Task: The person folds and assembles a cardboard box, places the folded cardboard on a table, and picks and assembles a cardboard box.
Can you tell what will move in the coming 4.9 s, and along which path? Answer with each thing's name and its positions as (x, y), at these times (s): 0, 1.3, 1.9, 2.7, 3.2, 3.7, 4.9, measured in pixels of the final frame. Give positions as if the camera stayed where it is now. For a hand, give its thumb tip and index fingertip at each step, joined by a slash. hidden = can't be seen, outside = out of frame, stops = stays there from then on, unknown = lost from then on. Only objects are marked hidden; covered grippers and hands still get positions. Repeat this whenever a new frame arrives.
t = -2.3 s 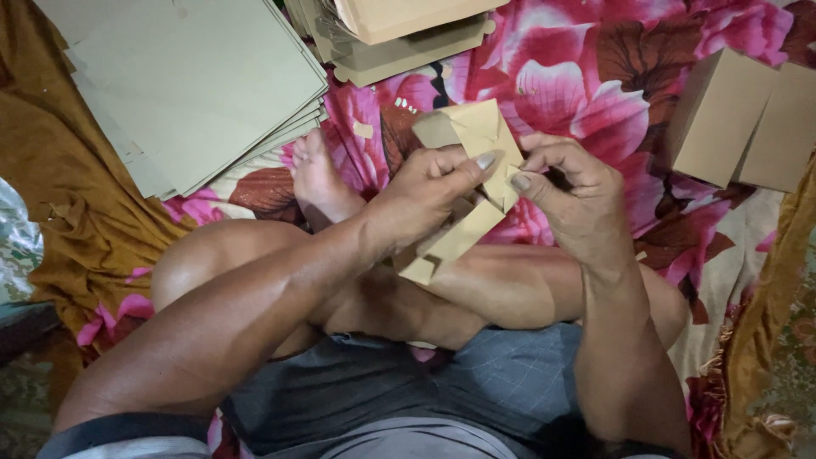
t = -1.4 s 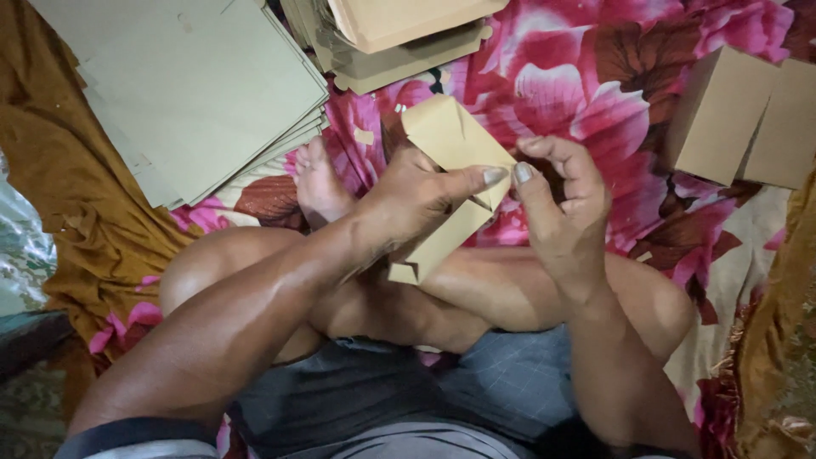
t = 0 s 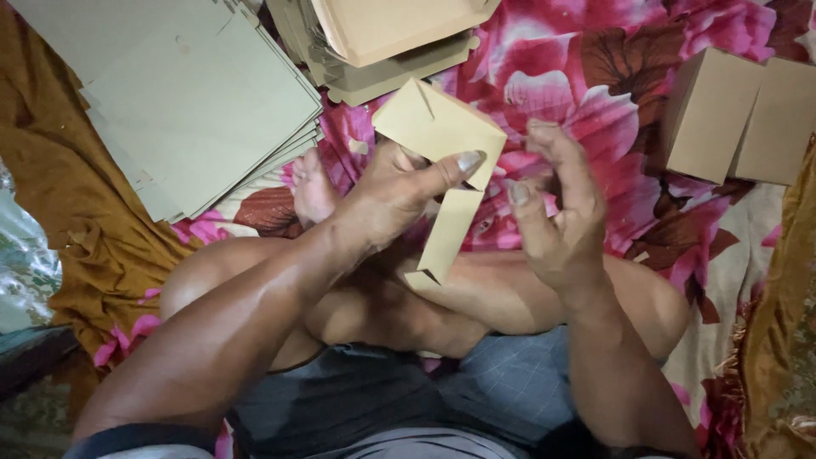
folded kraft cardboard box: (442, 159) (486, 142) (488, 157) (489, 161) (484, 161) (487, 163) (478, 172)
left hand: (475, 169)/(478, 155) (449, 203)/(446, 197) (445, 197)/(401, 179) (417, 171)/(403, 172) (416, 156)/(420, 139) (418, 153)/(419, 148) (399, 141)/(425, 126)
right hand: (518, 182)/(538, 130) (528, 187)/(540, 165) (515, 207)/(530, 206) (583, 158)/(582, 137) (577, 169)/(572, 153) (580, 178)/(570, 155) (556, 208)/(538, 199)

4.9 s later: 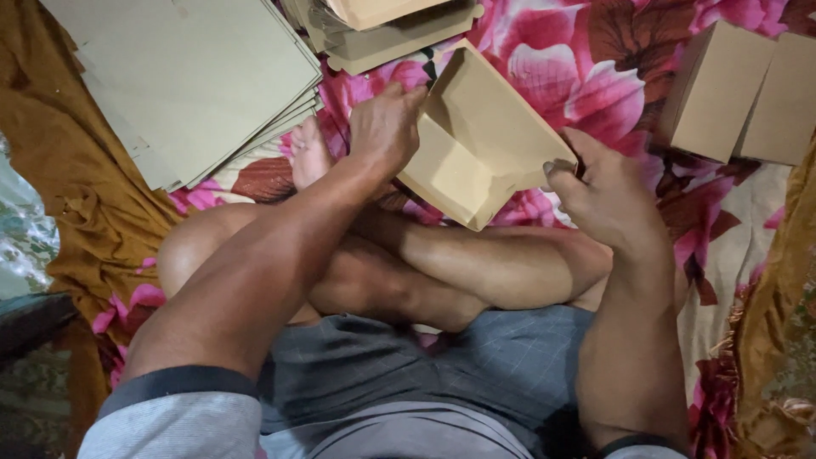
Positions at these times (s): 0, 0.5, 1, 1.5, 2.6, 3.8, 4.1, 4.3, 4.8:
folded kraft cardboard box: (479, 138) (468, 143) (448, 155) (430, 153) (503, 87) (461, 93) (466, 92) (470, 91) (463, 91)
left hand: (400, 107)/(426, 92) (395, 113)/(426, 104) (421, 109)/(425, 94) (372, 114)/(379, 131) (465, 118)/(457, 83) (454, 88)/(446, 103) (465, 90)/(454, 103) (466, 92)/(461, 113) (458, 84)/(457, 118)
right hand: (557, 171)/(539, 162) (513, 201)/(508, 161) (471, 241)/(486, 167) (462, 231)/(479, 139) (461, 172)/(473, 100) (464, 154)/(470, 117) (465, 151)/(473, 118) (451, 159)/(462, 128) (472, 147)/(466, 128)

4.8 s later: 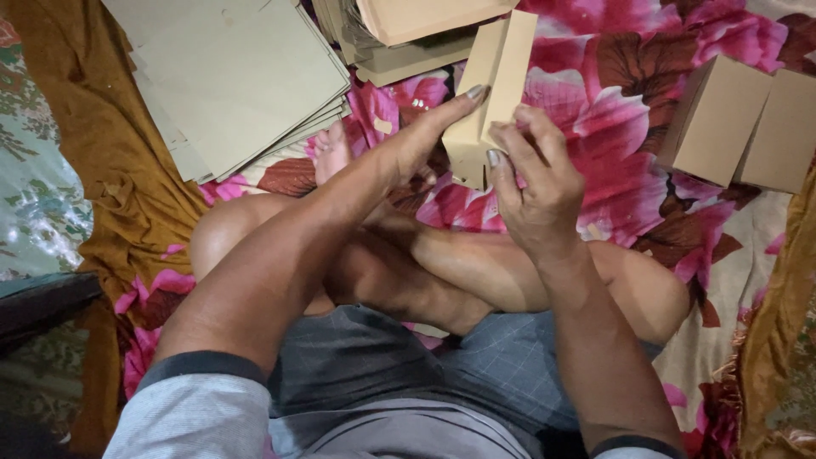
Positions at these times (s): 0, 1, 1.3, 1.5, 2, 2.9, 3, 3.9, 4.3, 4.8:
folded kraft cardboard box: (491, 98) (494, 75) (498, 69) (513, 71) (531, 79) (514, 91) (513, 93) (504, 93) stops
left hand: (488, 91)/(481, 126) (469, 75)/(467, 73) (477, 85)/(456, 77) (491, 106)/(466, 63) (501, 120)/(473, 65) (499, 113)/(502, 95) (499, 111)/(495, 90) (500, 106)/(482, 100) (499, 105)/(496, 102) (502, 114)/(508, 132)
right hand: (497, 149)/(493, 130) (502, 146)/(501, 130) (520, 149)/(512, 137) (525, 149)/(546, 130) (544, 137)/(554, 125) (511, 176)/(530, 131) (506, 178)/(527, 134) (533, 161)/(519, 132) (540, 152)/(521, 128) (514, 169)/(512, 139)

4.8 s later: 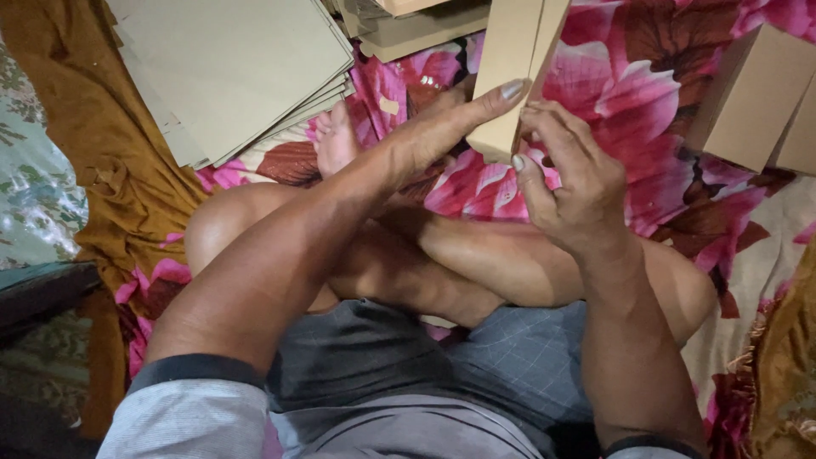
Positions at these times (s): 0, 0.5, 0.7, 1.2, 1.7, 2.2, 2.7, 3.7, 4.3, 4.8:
folded kraft cardboard box: (518, 69) (573, 101) (578, 139) (531, 178) (529, 156) (519, 165) (510, 172) (509, 172) (506, 171) (491, 145)
left hand: (518, 88)/(522, 108) (529, 168)/(533, 104) (517, 197)/(539, 138) (530, 159)/(518, 97) (526, 142)/(522, 60) (523, 153)/(533, 86) (516, 146)/(526, 92) (519, 135)/(523, 88) (507, 159)/(521, 84) (473, 73)/(458, 29)
right hand: (528, 150)/(527, 116) (678, 102)/(707, 54) (655, 135)/(627, 65) (567, 121)/(583, 95) (567, 139)/(598, 84) (550, 159)/(576, 93) (538, 159)/(545, 124) (535, 152)/(543, 131) (535, 140)/(563, 108) (526, 119)/(517, 85)

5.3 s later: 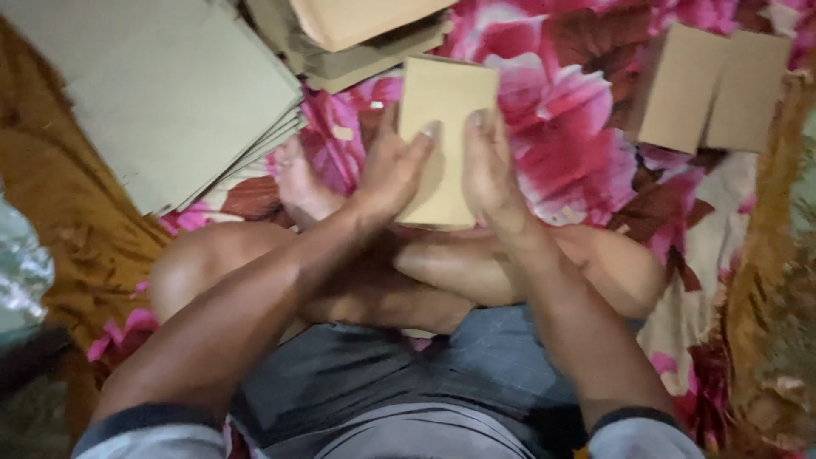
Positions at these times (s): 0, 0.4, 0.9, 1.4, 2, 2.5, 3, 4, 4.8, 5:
folded kraft cardboard box: (446, 138) (468, 102) (704, 58) (611, 68) (619, 70) (636, 82) (640, 80) (632, 78) stops
left hand: (438, 132)/(406, 95) (427, 101)/(387, 85) (457, 182)/(443, 157) (444, 210)/(427, 185) (441, 216)/(431, 192) (434, 220)/(429, 188) (434, 224)/(427, 193) (435, 222)/(423, 204) (438, 224)/(426, 202) (443, 229)/(431, 205)
right hand: (464, 116)/(466, 95) (486, 113)/(495, 93) (732, 59)/(724, 71) (619, 93)/(661, 72) (611, 108)/(638, 96) (607, 112)/(646, 92) (593, 104)/(637, 82) (631, 158)/(634, 179) (605, 144)/(626, 160) (533, 115)/(538, 111)

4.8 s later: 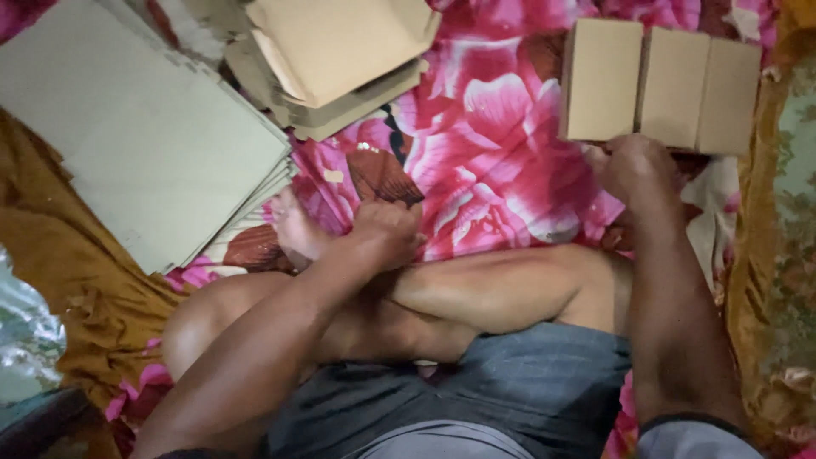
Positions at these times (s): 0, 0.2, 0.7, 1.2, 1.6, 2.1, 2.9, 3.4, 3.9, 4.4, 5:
kraft cardboard box blank: (342, 41) (342, 41) (343, 26) (308, 11) (329, 30) (364, 64) (415, 101) (432, 106) (432, 112) (450, 115) (409, 207)
left hand: (426, 239)/(413, 218) (431, 243)/(418, 220) (416, 232)/(416, 229) (437, 187)/(442, 192) (289, 93)/(351, 100) (360, 126)/(356, 132) (373, 123)/(367, 121) (357, 100)/(365, 105) (350, 99)/(360, 113) (371, 117)/(379, 103) (414, 150)/(419, 145)
right hand: (582, 149)/(606, 161) (508, 128)/(512, 122) (385, 91)/(373, 83) (409, 16)/(402, 14) (432, 76)/(435, 78) (467, 100)/(483, 83) (488, 124)/(489, 117) (507, 143)/(509, 147) (510, 148)/(513, 131) (564, 154)/(597, 93) (474, 206)/(475, 203)

